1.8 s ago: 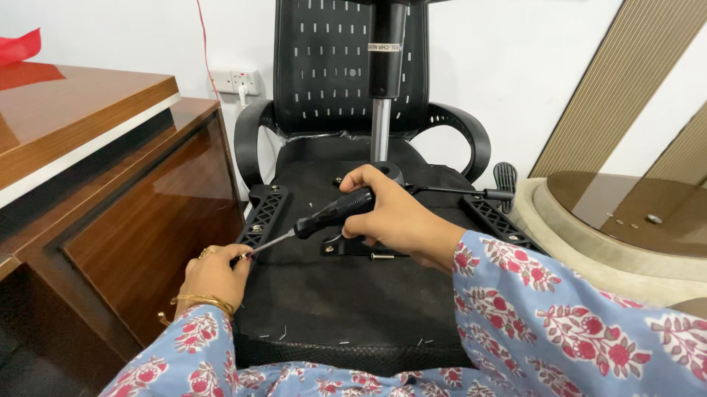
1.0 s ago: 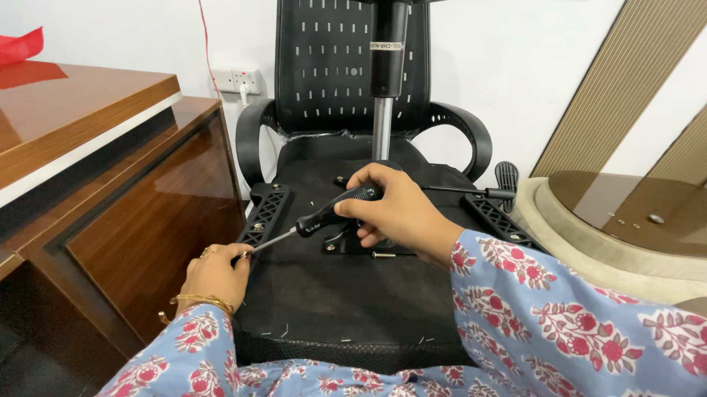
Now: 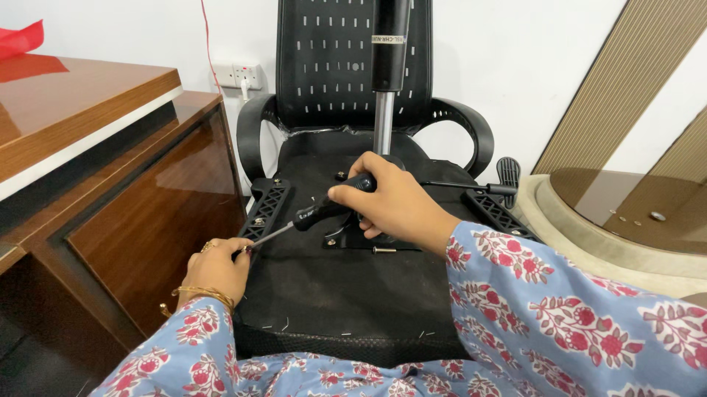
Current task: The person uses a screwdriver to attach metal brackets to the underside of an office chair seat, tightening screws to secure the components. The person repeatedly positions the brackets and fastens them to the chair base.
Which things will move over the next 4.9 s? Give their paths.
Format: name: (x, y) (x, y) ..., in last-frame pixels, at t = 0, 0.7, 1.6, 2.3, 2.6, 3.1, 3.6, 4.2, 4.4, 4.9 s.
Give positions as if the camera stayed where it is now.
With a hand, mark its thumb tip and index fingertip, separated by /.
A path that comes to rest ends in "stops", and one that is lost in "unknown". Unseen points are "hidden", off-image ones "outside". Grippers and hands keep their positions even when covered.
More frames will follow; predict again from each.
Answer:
right hand: (336, 199)/(353, 187) (346, 224)/(339, 193) (332, 211)/(353, 210) (328, 205)/(360, 197) (343, 231)/(364, 197) (325, 201)/(346, 188) (334, 196)/(352, 192) (343, 220)/(345, 190) (327, 209)/(344, 187) (336, 224)/(354, 199)

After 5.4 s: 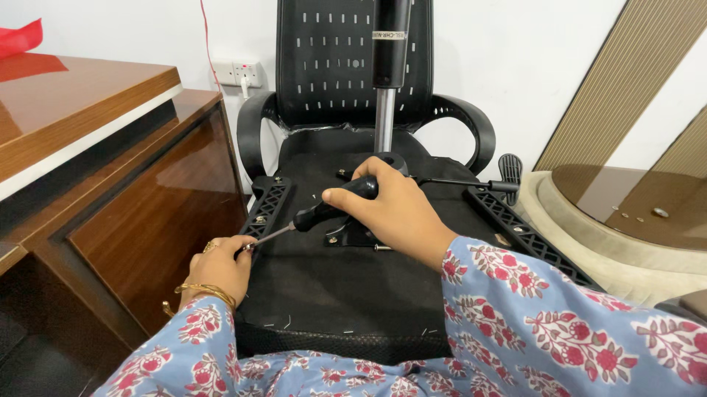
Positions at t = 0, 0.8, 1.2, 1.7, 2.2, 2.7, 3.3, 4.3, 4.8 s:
black-handled screwdriver: (315, 215) (310, 218) (310, 215) (312, 207) (315, 217) (320, 216) (326, 222) (383, 270) (415, 264)
silver screw: (245, 248) (243, 248) (250, 244) (246, 246) (245, 247) (245, 248) (247, 246) (365, 231) (427, 236)
left hand: (247, 252)/(252, 243) (248, 252)/(251, 242) (259, 247)/(256, 239) (258, 249)/(253, 242) (257, 248)/(253, 241) (256, 249)/(253, 241) (257, 249)/(254, 242) (359, 223)/(367, 217) (423, 227)/(431, 225)
right hand: (329, 201)/(357, 190) (335, 225)/(327, 190) (322, 210)/(335, 194) (330, 201)/(348, 182) (327, 216)/(352, 202) (344, 213)/(354, 194) (351, 186)/(360, 209) (431, 237)/(435, 251) (467, 227)/(453, 243)

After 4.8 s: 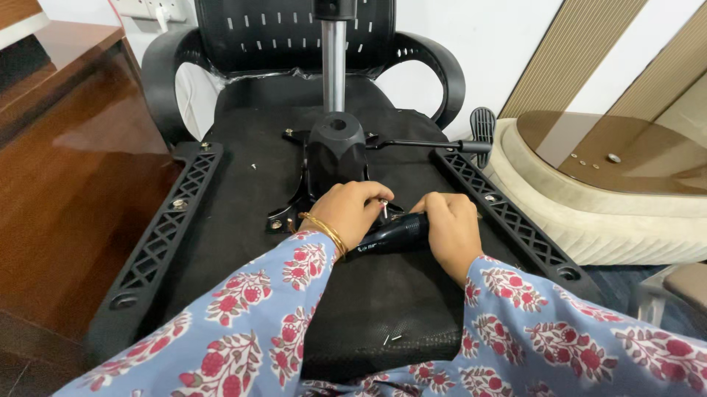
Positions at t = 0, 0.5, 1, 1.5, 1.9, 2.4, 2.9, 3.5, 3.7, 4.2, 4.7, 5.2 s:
black-handled screwdriver: (373, 243) (388, 235) (403, 235) (398, 236) (393, 238) (364, 249) (364, 248) (393, 228) (424, 193) (529, 146) (536, 143) (525, 143)
silver screw: (386, 210) (403, 204) hidden hidden hidden hidden hidden hidden hidden (343, 233) stops
left hand: (380, 201)/(390, 196) (397, 197)/(404, 193) (424, 202)/(428, 203) (415, 216)/(420, 219) (411, 201)/(410, 200) (346, 229)/(346, 227) (350, 220)/(345, 234) (389, 254)/(377, 229) (430, 217)/(409, 201) (481, 209)/(457, 185) (460, 213)/(451, 199) (458, 213)/(450, 203)
right hand: (430, 198)/(414, 216) (434, 198)/(417, 217) (444, 199)/(425, 213) (442, 206)/(420, 224) (442, 205)/(421, 221) (435, 207)/(414, 228) (435, 207)/(415, 227) (424, 183)/(417, 207) (435, 157)/(438, 168) (537, 104)/(553, 110) (536, 104)/(575, 98) (523, 113)/(555, 105)

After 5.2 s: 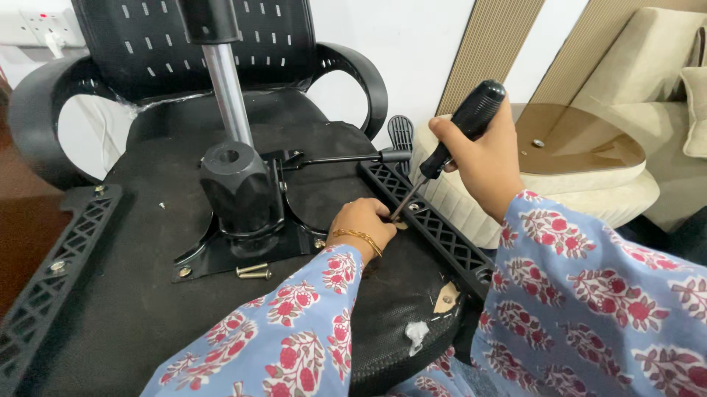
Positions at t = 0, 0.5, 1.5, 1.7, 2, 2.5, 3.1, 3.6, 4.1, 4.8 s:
black-handled screwdriver: (444, 152) (454, 155) (458, 152) (473, 151) (488, 151) (500, 145) (508, 156) (506, 150) (472, 150) (468, 159)
left hand: (395, 226)/(388, 216) (388, 222)/(393, 217) (400, 227)/(394, 218) (419, 235)/(396, 221) (494, 256)/(405, 202) (502, 258)/(426, 191) (490, 257)/(438, 189) (489, 262)/(429, 191) (439, 209)/(421, 185) (421, 197)/(421, 195)
right hand: (436, 123)/(466, 112) (451, 116)/(486, 107) (455, 114)/(489, 110) (480, 106)/(508, 105) (498, 107)/(528, 109) (510, 103)/(540, 104) (518, 115)/(549, 118) (522, 112)/(553, 112) (461, 142)/(480, 131) (473, 170)/(476, 136)

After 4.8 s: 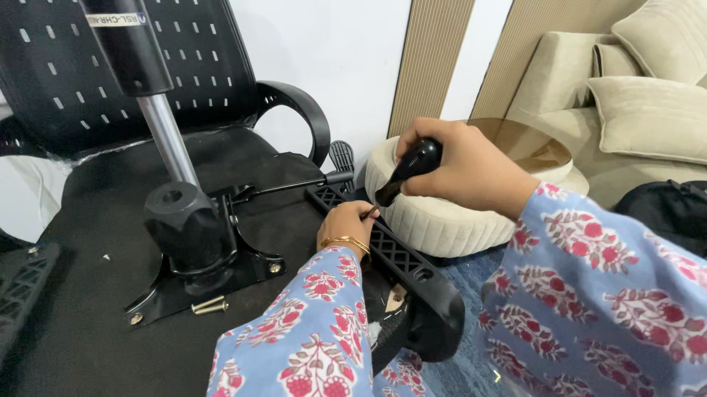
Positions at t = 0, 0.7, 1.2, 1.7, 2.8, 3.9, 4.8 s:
black-handled screwdriver: (399, 179) (421, 175) (416, 175) (407, 173) (397, 166) stops
left hand: (374, 216)/(374, 214) (376, 216)/(372, 214) (372, 214)/(368, 215) (370, 216)/(365, 213) (356, 222)/(364, 198) (356, 225)/(369, 208) (369, 214)/(370, 211)
right hand: (404, 188)/(403, 157) (438, 178)/(439, 140) (422, 181)/(423, 133) (414, 178)/(416, 144) (395, 140)/(419, 116) (394, 162)/(405, 137) (385, 177)/(404, 145)

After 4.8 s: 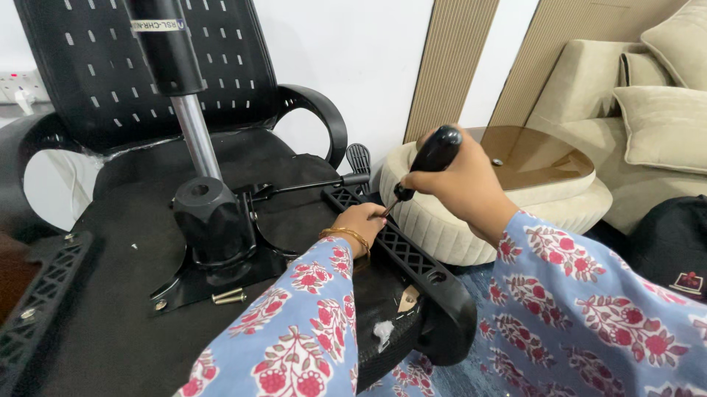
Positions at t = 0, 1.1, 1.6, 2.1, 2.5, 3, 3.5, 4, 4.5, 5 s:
black-handled screwdriver: (418, 176) (392, 204) (358, 212) (356, 209) (331, 220) (265, 246) (200, 265) (169, 263) (120, 251) (67, 280)
silver screw: (231, 299) hidden hidden hidden (258, 288) (182, 289) (108, 286) (95, 295) (25, 332) outside
left hand: (385, 218)/(386, 214) (285, 247)/(306, 234) (247, 298)/(267, 284) (277, 278)/(286, 266) (270, 271)/(277, 261) (183, 267)/(195, 259) (114, 267)/(117, 256) (105, 275)/(100, 262) (31, 312)/(26, 300) outside
right hand: (405, 181)/(425, 151) (395, 186)/(421, 167) (360, 190)/(385, 175) (359, 187)/(383, 175) (328, 190)/(354, 177) (247, 215)/(271, 185) (175, 232)/(201, 194) (146, 227)/(174, 200) (97, 219)/(131, 192) (37, 245)/(80, 217)

